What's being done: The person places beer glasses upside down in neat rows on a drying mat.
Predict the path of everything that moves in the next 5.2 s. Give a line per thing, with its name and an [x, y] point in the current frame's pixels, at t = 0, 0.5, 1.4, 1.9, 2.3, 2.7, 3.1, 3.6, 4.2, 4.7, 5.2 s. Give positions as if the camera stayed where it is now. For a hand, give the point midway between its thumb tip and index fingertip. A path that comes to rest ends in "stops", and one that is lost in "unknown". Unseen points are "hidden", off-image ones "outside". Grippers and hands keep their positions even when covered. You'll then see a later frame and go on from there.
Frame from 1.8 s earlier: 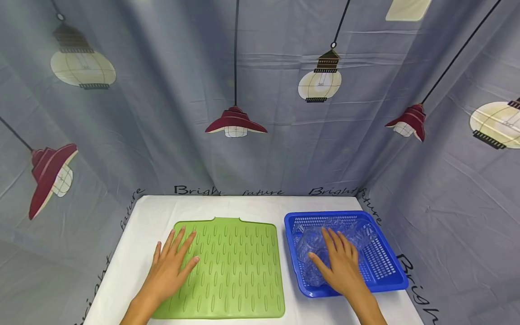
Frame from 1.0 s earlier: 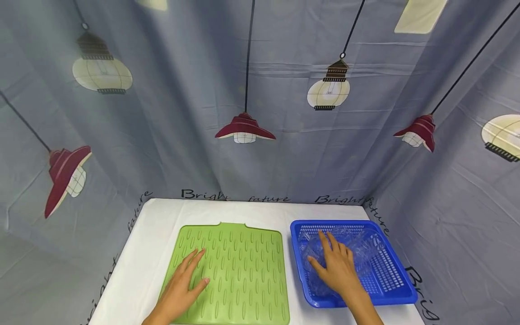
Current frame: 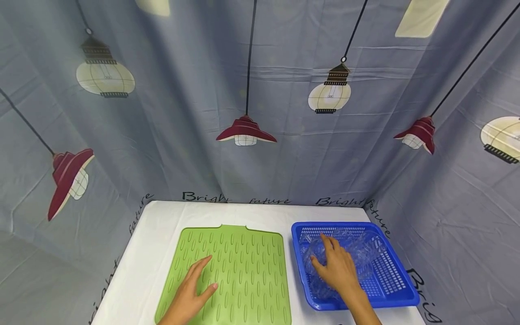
clear glass beer mug: [318, 253] [320, 252] [321, 245] [318, 242] [309, 242] [298, 243] [289, 247] [279, 249] [266, 256] [259, 260] [254, 262]
left hand: [221, 269] [221, 270] [225, 269] [229, 268] [234, 268] [238, 269] [244, 269] [252, 270] [257, 270] stops
right hand: [324, 245] [325, 244] [331, 236] [329, 231] [320, 230] [308, 231] [298, 233] [287, 239] [274, 246] [267, 250] [261, 251]

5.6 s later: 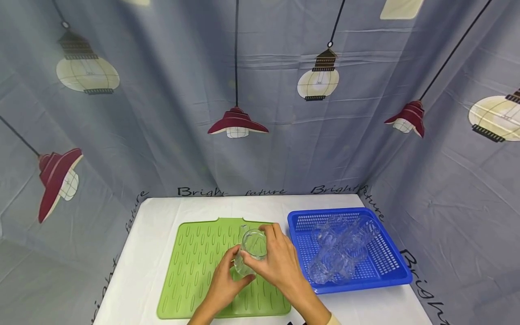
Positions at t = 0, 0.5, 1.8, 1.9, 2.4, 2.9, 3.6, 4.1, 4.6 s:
clear glass beer mug: [250, 251] [251, 251] [250, 249] [251, 248] [237, 256] [231, 260] [226, 257] [218, 252] [207, 249]
left hand: [255, 260] [255, 261] [249, 257] [249, 255] [242, 251] [240, 253] [235, 249] [226, 245] [214, 242]
right hand: [257, 241] [259, 242] [269, 233] [270, 232] [272, 235] [273, 235] [284, 237] [305, 240] [318, 247]

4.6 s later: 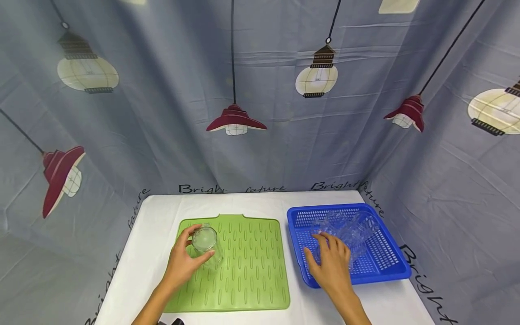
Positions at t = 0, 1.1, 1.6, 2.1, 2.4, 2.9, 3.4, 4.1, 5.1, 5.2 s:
clear glass beer mug: [207, 245] [199, 231] [197, 225] [199, 220] stops
left hand: [214, 238] [207, 225] [204, 221] [205, 214] [206, 213] [204, 210] [203, 211] [202, 211] [188, 234] [187, 237]

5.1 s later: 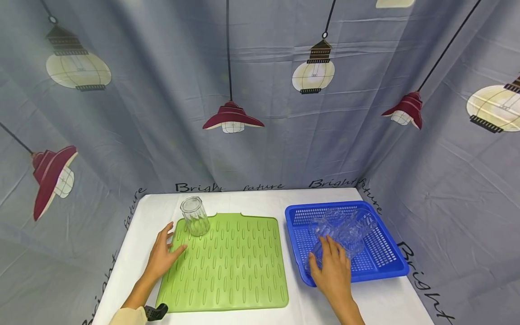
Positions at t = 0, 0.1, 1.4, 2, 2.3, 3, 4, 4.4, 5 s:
clear glass beer mug: [320, 255] [320, 255] [321, 258] [320, 257] [320, 256] [320, 248] [319, 240] [316, 239] [305, 239]
left hand: [185, 234] [184, 236] [196, 263] stops
right hand: [322, 246] [322, 246] [328, 250] [328, 249] [328, 248] [328, 240] [325, 232] [322, 231] [311, 229]

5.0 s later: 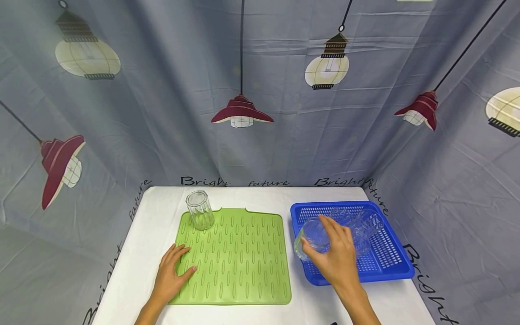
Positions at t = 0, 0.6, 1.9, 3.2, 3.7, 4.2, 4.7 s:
clear glass beer mug: [311, 238] [298, 238] [277, 241] [259, 238] [255, 238] [250, 243] [245, 248]
right hand: [318, 228] [303, 228] [280, 231] [262, 227] [257, 228] [251, 235] [246, 241]

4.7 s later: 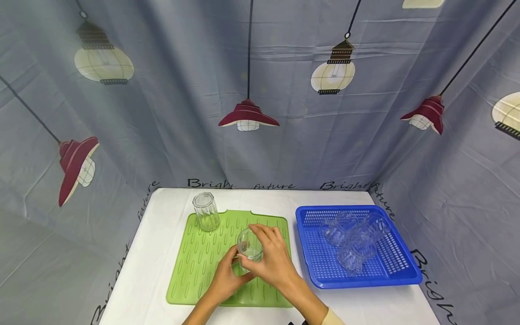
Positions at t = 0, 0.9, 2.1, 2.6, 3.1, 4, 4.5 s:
clear glass beer mug: [250, 249] [253, 250] [253, 252] [245, 257] [245, 258] [246, 244] [245, 232]
left hand: [259, 257] [259, 259] [251, 254] [251, 250] [253, 250] [255, 238] [255, 225]
right hand: [251, 242] [256, 240] [276, 231] [276, 234] [279, 235] [304, 235] [325, 238]

